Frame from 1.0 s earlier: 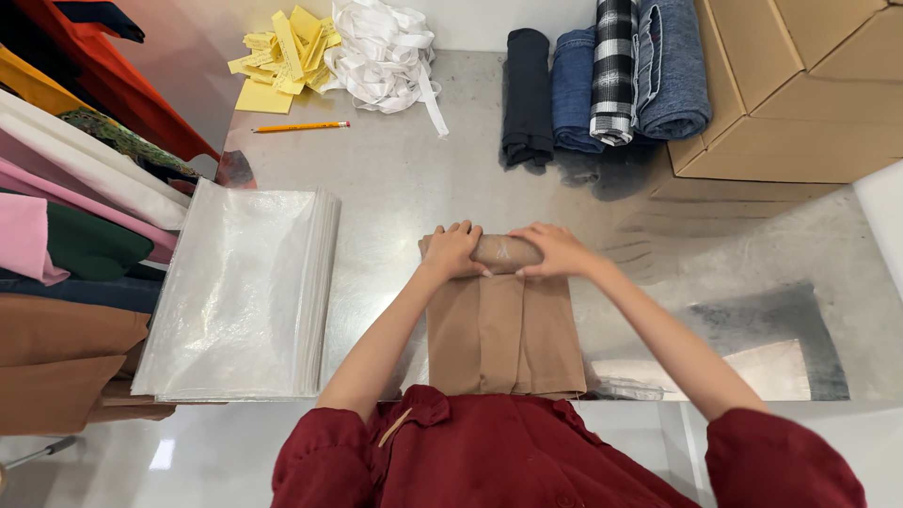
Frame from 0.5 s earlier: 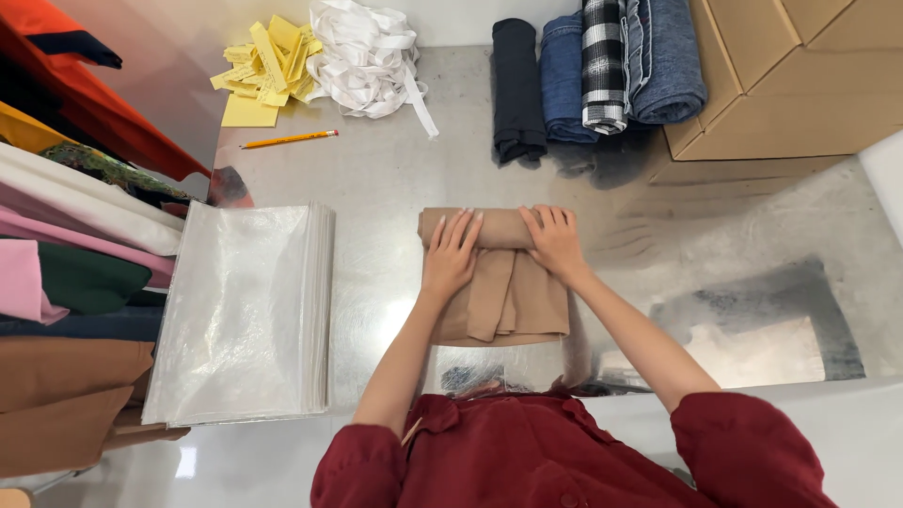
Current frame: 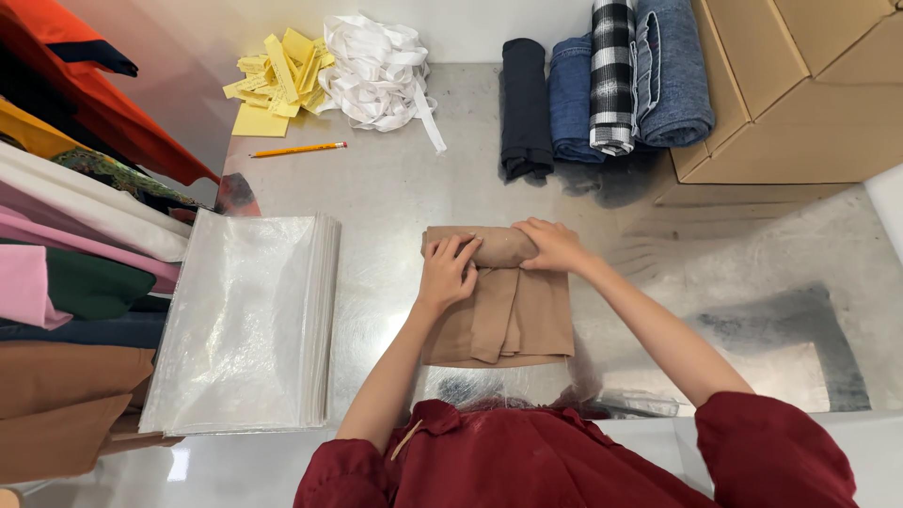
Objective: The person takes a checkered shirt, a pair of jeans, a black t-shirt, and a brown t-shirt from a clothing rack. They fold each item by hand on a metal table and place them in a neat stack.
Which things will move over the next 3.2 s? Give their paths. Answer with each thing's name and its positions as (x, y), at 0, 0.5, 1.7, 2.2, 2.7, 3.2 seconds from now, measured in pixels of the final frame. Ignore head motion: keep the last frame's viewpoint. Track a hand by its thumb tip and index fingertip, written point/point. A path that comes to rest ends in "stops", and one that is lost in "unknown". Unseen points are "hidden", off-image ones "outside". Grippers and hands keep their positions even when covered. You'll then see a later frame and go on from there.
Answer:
brown t-shirt: (498, 286) (494, 277) (505, 254) (473, 238) (476, 209) (535, 69)
left hand: (470, 265)/(481, 240) (481, 265)/(470, 233) (480, 244)/(491, 233) (498, 240)/(477, 251) (497, 208)/(476, 222) (546, 76)/(527, 80)
right hand: (524, 267)/(510, 228) (518, 276)/(507, 231) (521, 286)/(524, 242) (494, 287)/(504, 235) (480, 265)/(502, 206) (524, 108)/(560, 80)

